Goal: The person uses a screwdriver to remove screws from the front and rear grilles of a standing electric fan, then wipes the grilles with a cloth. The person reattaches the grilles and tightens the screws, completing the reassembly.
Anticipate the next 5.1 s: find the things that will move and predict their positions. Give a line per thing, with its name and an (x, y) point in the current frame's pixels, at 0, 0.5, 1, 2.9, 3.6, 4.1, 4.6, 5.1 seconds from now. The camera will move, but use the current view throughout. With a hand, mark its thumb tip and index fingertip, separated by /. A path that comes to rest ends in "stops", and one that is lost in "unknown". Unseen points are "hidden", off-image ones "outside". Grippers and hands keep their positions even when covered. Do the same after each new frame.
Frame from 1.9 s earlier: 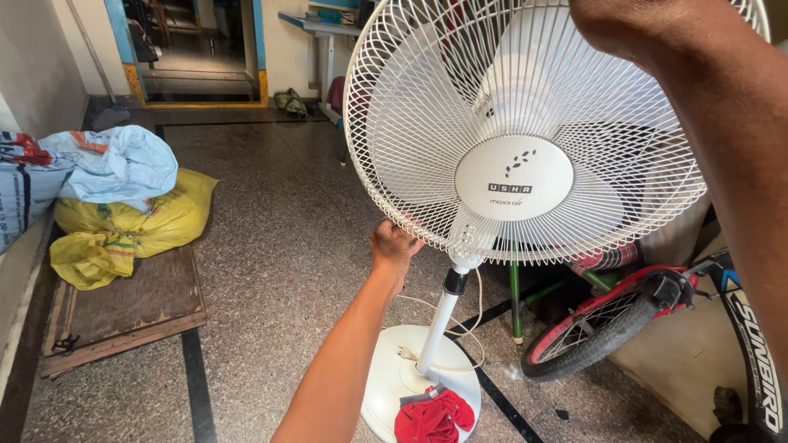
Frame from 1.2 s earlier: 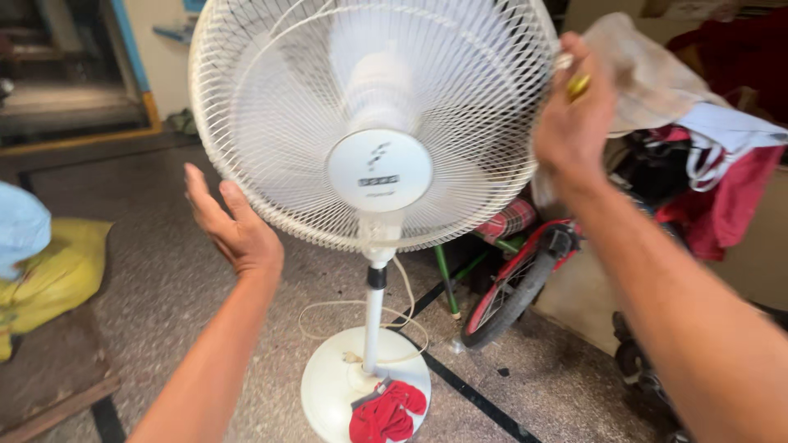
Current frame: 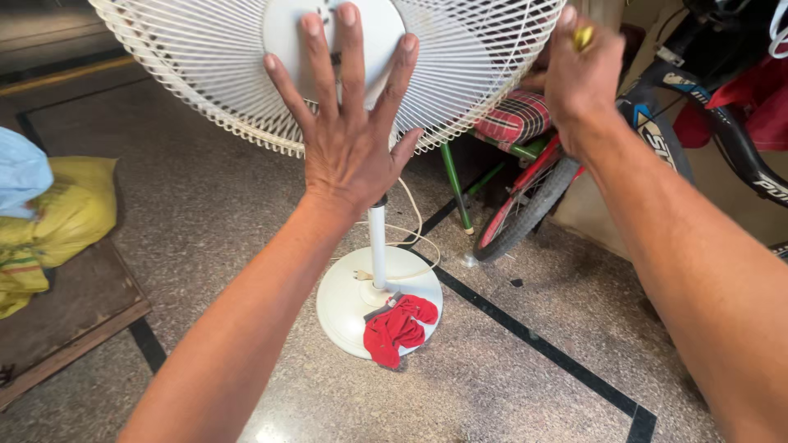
white pedestal fan: (369, 129) (369, 129) (369, 129) (369, 129) outside outside outside outside
yellow-handled screwdriver: (582, 37) (488, 257) (484, 441) outside hidden hidden hidden hidden
left hand: (416, 133)/(407, 44) (469, 250)/(474, 193) outside/(468, 413) outside unknown
right hand: (562, 18)/(539, 34) (473, 258)/(468, 248) outside/(478, 422) outside unknown

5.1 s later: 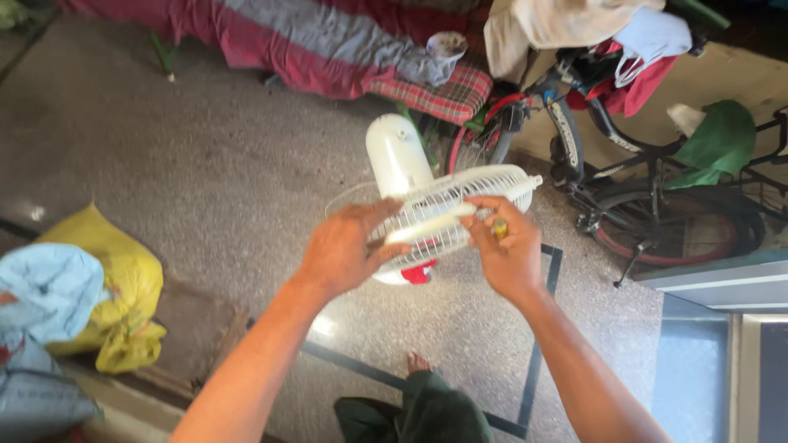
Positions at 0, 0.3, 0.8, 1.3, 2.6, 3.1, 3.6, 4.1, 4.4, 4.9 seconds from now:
white pedestal fan: (416, 215) (410, 216) (402, 210) (391, 195) (367, 144) stops
yellow-handled screwdriver: (499, 228) (482, 241) (457, 243) (455, 235) (370, 219) (346, 190) (318, 204) (307, 162) (312, 170) (317, 183)
small white screw knob: (467, 210) (453, 217) (437, 215) (436, 212) (372, 191) (355, 163) (332, 180) (318, 149) (322, 159) (330, 175)
left hand: (408, 251)/(396, 202) (400, 257)/(391, 198) (398, 260)/(376, 203) (369, 266)/(364, 206) (284, 238)/(339, 209) (287, 207)/(335, 199) (285, 161)/(330, 156) (328, 153)/(361, 162) (329, 148)/(355, 157) (332, 151)/(351, 161)
right hand: (467, 218)/(465, 201) (453, 226)/(457, 208) (432, 225)/(443, 212) (429, 222)/(444, 208) (364, 194)/(379, 189) (347, 167)/(359, 164) (326, 181)/(339, 179) (306, 164)/(321, 147) (310, 174)/(326, 158) (320, 182)/(332, 176)

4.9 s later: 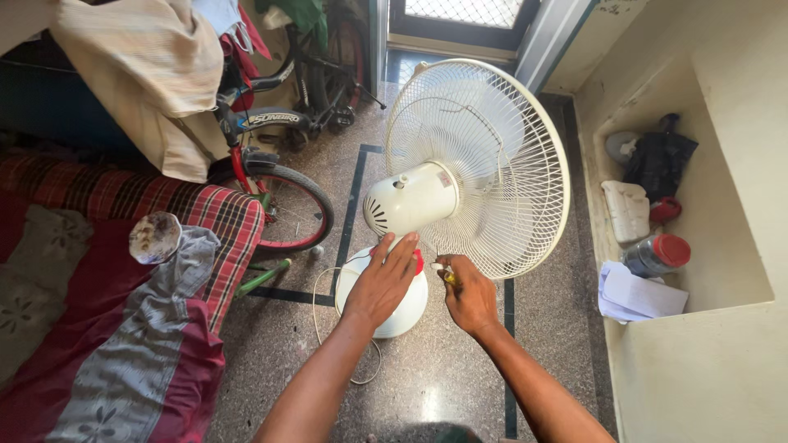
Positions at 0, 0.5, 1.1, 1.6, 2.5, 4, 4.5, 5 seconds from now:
white pedestal fan: (406, 225) (406, 225) (399, 246) (401, 257) (394, 271) (374, 248) (370, 242) (396, 250)
yellow-handled screwdriver: (449, 278) (434, 291) (432, 305) (422, 305) (425, 303) (381, 271) (380, 269) (425, 247)
small white screw knob: (437, 267) (422, 280) (425, 297) hidden hidden hidden hidden (422, 242)
left hand: (401, 277)/(411, 252) (389, 290)/(403, 263) (406, 260)/(389, 234) (407, 270)/(397, 251) (409, 275)/(396, 258) (392, 259)/(365, 240) (393, 249)/(358, 249) (403, 244)/(375, 248)
right hand: (445, 278)/(442, 261) (434, 293)/(425, 275) (429, 305)/(423, 290) (418, 302)/(419, 290) (417, 302)/(419, 292) (367, 278)/(372, 267) (369, 284)/(369, 267) (414, 249)/(416, 239)

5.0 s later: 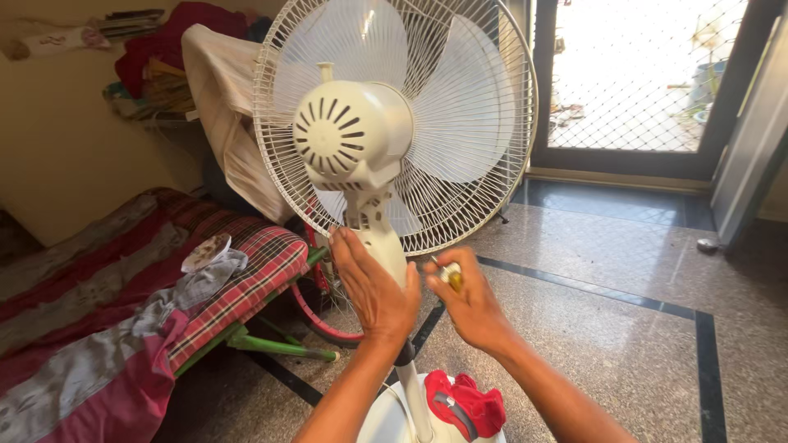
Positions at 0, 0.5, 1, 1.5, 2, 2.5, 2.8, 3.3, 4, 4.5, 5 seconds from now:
white pedestal fan: (379, 244) (382, 247) (374, 245) (376, 250) (377, 245) (370, 236) (376, 234) (374, 230) (376, 226) (375, 234) (369, 222)
yellow-handled screwdriver: (456, 281) (466, 258) (468, 264) (444, 262) (432, 249) (439, 263) (427, 275) (419, 254) (424, 245) (423, 257) (422, 252)
small white screw knob: (449, 271) (451, 252) (445, 264) (421, 254) (413, 241) (419, 246) (412, 253) (406, 236) (410, 234) (414, 243) (415, 246)
left hand: (413, 263)/(343, 230) (422, 277)/(412, 239) (414, 281)/(402, 243) (411, 291)/(398, 250) (410, 285)/(396, 247) (408, 282)/(395, 244) (407, 286)/(398, 252) (409, 288)/(396, 249) (412, 281)/(401, 243) (412, 284)/(406, 248) (405, 283)/(397, 239)
right hand: (432, 278)/(440, 262) (436, 249)/(432, 246) (430, 272)/(431, 259) (406, 258)/(413, 247) (400, 252)/(406, 231) (413, 255)/(412, 238) (409, 263)/(407, 236) (397, 241)/(408, 223) (402, 244)/(410, 224) (410, 250)/(415, 229) (411, 256)/(415, 235)

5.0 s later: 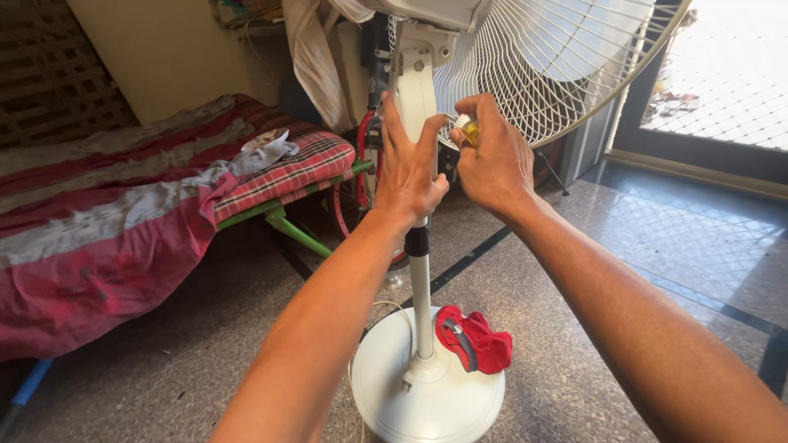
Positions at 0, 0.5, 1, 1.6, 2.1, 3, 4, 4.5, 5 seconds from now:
yellow-handled screwdriver: (469, 130) (485, 117) (490, 126) (497, 72) (473, 43) (467, 51) (464, 62) (476, 69) (472, 218)
small white screw knob: (462, 122) (473, 107) (468, 125) (471, 87) (463, 56) (445, 56) (442, 55) (443, 56) (438, 66)
left hand: (444, 181)/(443, 119) (432, 179)/(448, 117) (420, 179)/(445, 135) (415, 174)/(407, 108) (440, 103)/(411, 43) (440, 128)/(420, 55) (439, 95)/(426, 30) (456, 75)/(446, 39) (457, 84)/(432, 53)
right hand: (456, 132)/(465, 108) (466, 116)/(473, 92) (454, 134)/(467, 103) (457, 100)/(468, 72) (463, 72)/(464, 26) (434, 65)/(458, 47) (429, 71)/(460, 56) (446, 66)/(464, 50) (453, 223)/(453, 207)

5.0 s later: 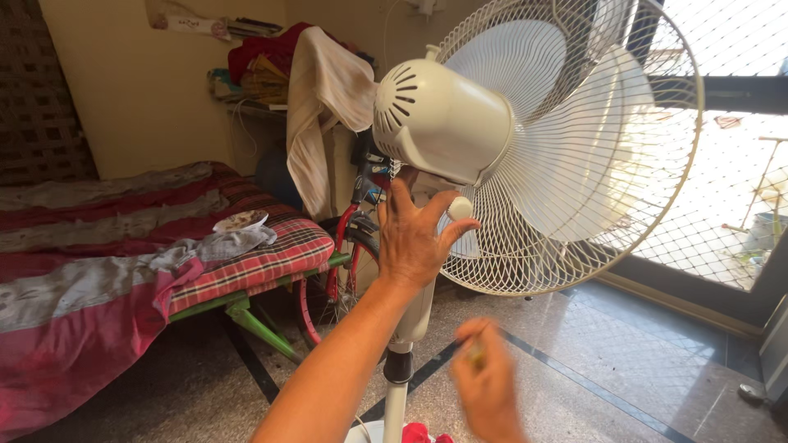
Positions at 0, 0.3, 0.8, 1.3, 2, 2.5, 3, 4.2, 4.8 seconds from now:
yellow-handled screwdriver: (475, 354) (490, 245) (472, 218) (475, 225) (471, 231) (474, 227) (479, 228) (472, 228) (467, 229)
left hand: (477, 228)/(455, 195) (475, 230)/(458, 194) (455, 228)/(448, 194) (437, 221)/(437, 192) (441, 222)/(436, 192) (412, 165)/(369, 134) (463, 147)/(390, 106) (437, 191)/(434, 189) (435, 188)/(431, 182)
right hand: (454, 356)/(456, 340) (476, 241)/(485, 222) (459, 225)/(466, 213) (465, 227)/(467, 204) (461, 228)/(455, 206) (470, 232)/(464, 207) (472, 233)/(473, 207) (443, 222)/(490, 232) (441, 222)/(484, 225)

